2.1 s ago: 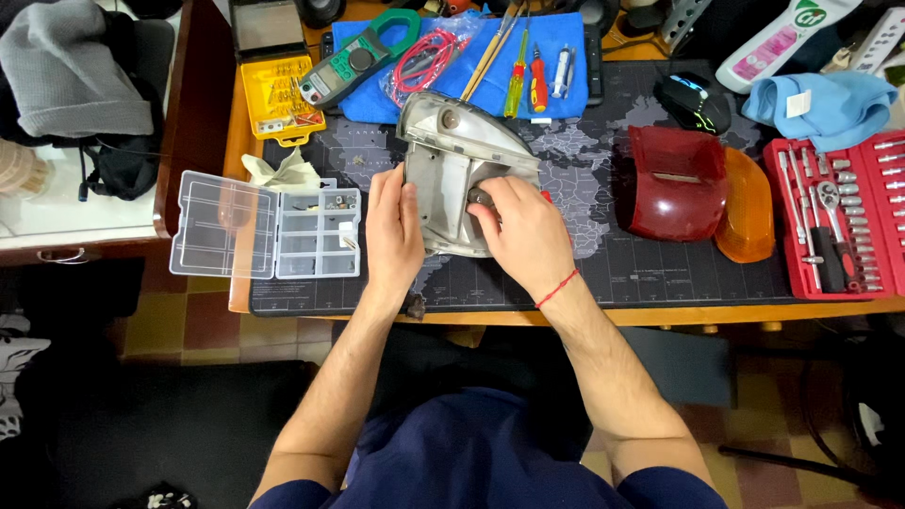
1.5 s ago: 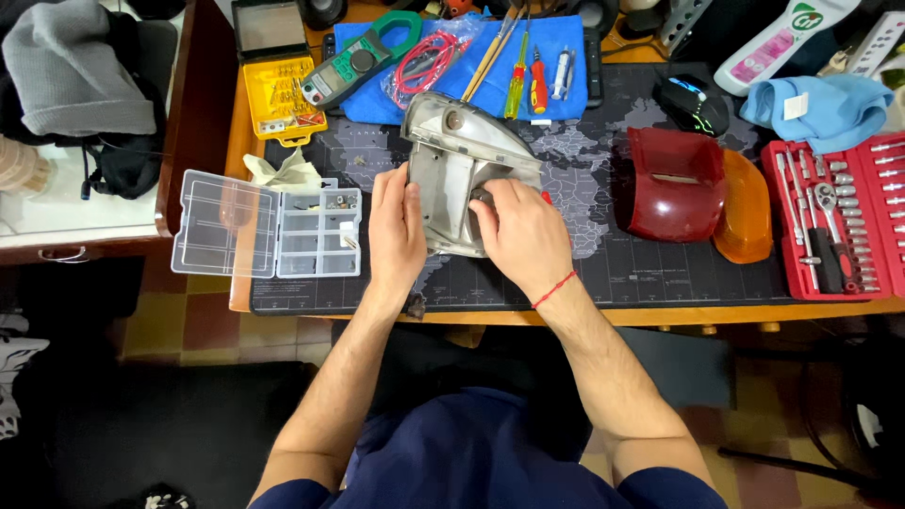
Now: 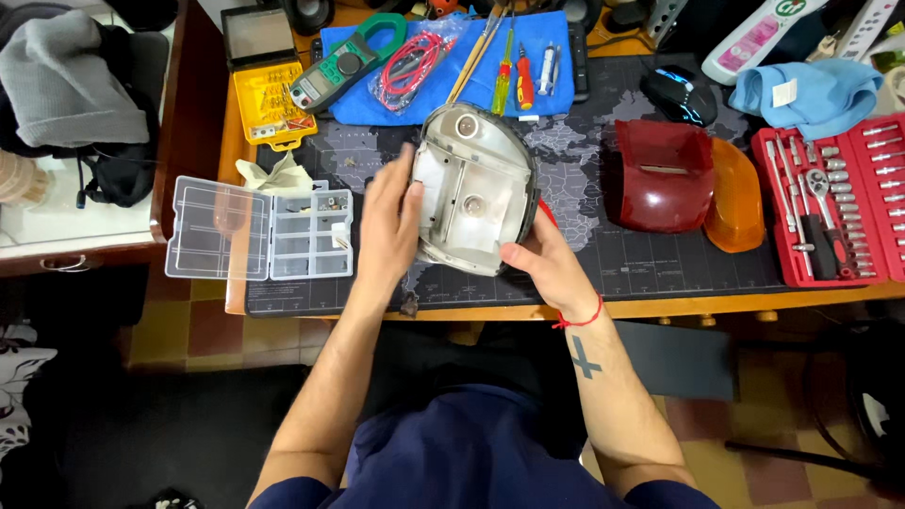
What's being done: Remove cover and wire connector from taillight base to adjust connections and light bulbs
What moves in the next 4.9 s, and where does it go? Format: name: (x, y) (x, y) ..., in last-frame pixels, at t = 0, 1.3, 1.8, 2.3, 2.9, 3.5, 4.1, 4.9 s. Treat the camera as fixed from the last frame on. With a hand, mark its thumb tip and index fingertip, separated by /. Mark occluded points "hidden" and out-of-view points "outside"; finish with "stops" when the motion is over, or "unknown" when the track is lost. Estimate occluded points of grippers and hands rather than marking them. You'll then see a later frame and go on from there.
grey taillight base: (474, 188) (461, 183) (481, 180) (498, 175) (492, 179) (488, 182) stops
left hand: (415, 185)/(416, 149) (477, 219)/(478, 196) (447, 203)/(455, 185) (437, 221)/(438, 215) (438, 216)/(433, 204) stops
right hand: (494, 248)/(503, 196) (499, 237)/(495, 189) (522, 207)/(507, 183) (533, 209)/(531, 184) (522, 213)/(524, 194) (469, 233)/(473, 212) stops

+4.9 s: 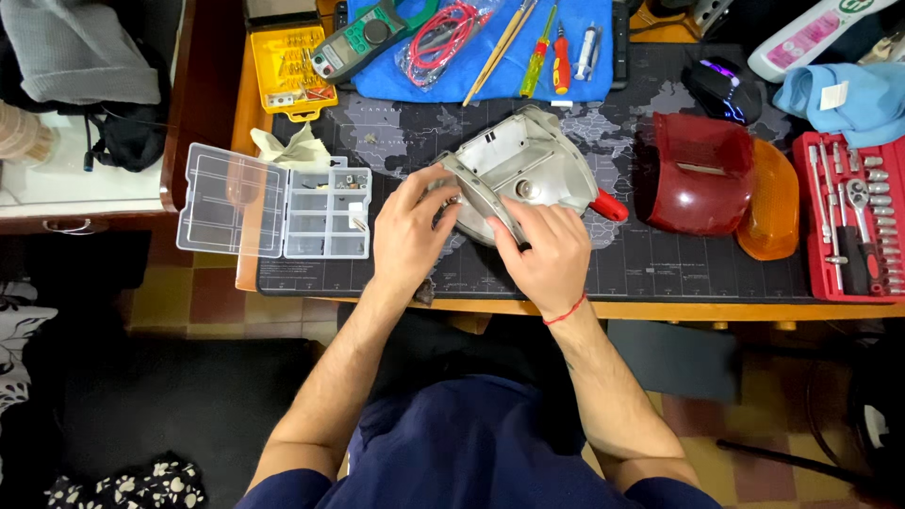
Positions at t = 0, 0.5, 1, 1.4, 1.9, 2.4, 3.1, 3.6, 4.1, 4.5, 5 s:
grey taillight base: (518, 175) (515, 187) (514, 192) (526, 188) (523, 188) (513, 203) (518, 191) (520, 159) (529, 158) (506, 194) (428, 176)
left hand: (456, 203)/(453, 193) (441, 196)/(404, 152) (429, 196)/(445, 194) (429, 194)/(448, 187) (432, 198)/(439, 203) (466, 237)/(463, 207) (478, 209)/(473, 180) (511, 193)/(508, 140) (489, 183)/(491, 148) (486, 195)/(463, 130) (405, 170)/(379, 142)
right hand: (491, 217)/(501, 200) (527, 217)/(537, 204) (525, 222)/(538, 208) (514, 238)/(534, 224) (526, 233)/(541, 216) (574, 207)/(569, 196) (485, 255)/(515, 215) (570, 157)/(570, 153) (591, 151)/(586, 157) (559, 176)/(557, 172) (555, 220)/(559, 197)

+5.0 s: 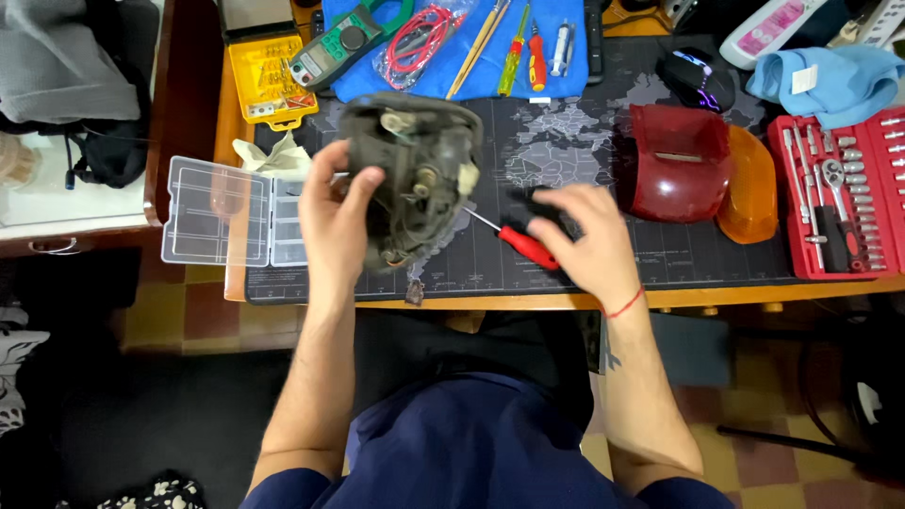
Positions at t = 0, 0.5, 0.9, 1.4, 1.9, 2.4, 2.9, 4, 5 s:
grey taillight base: (409, 177) (394, 166) (408, 167) (459, 181) (467, 176) (514, 111) (521, 109) (483, 154) (479, 156)
large red-handled screwdriver: (509, 236) (565, 202) (583, 189) (568, 163) stops
left hand: (385, 173)/(358, 146) (367, 158)/(345, 136) (373, 162)/(357, 144) (417, 168)/(406, 147) (421, 168)/(406, 138) (414, 174)/(397, 134) (413, 176)/(407, 145) (416, 192)/(414, 162) (409, 193)/(406, 161)
right hand: (536, 214)/(539, 191) (556, 223)/(568, 210) (565, 207)/(589, 192) (518, 188)/(534, 150) (527, 187)/(539, 152) (563, 164)/(592, 133) (573, 166)/(602, 140) (543, 189)/(544, 169) (535, 194)/(543, 169)

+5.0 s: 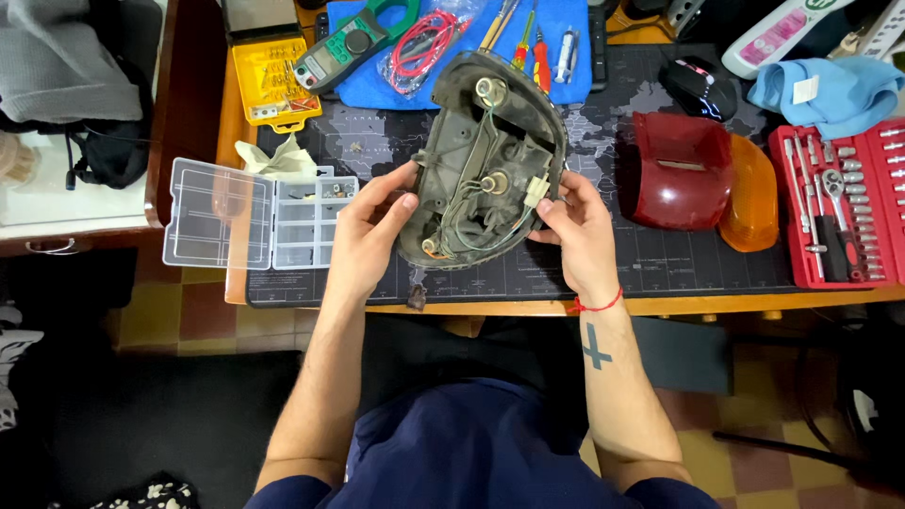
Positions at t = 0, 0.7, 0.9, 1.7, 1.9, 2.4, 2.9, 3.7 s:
grey taillight base: (484, 163) (481, 182) (485, 172) (484, 173) (483, 171) (499, 156) (504, 160) (492, 157)
left hand: (413, 198)/(411, 167) (408, 193)/(409, 162) (388, 184)/(374, 144) (481, 203)/(475, 189) (482, 200)/(474, 190) (476, 203)/(466, 167) (475, 196)/(472, 181) (452, 197)/(450, 196)
right hand: (539, 201)/(547, 176) (538, 213)/(545, 191) (537, 210)/(549, 186) (524, 213)/(540, 186) (524, 213)/(544, 186) (543, 211)/(552, 190) stops

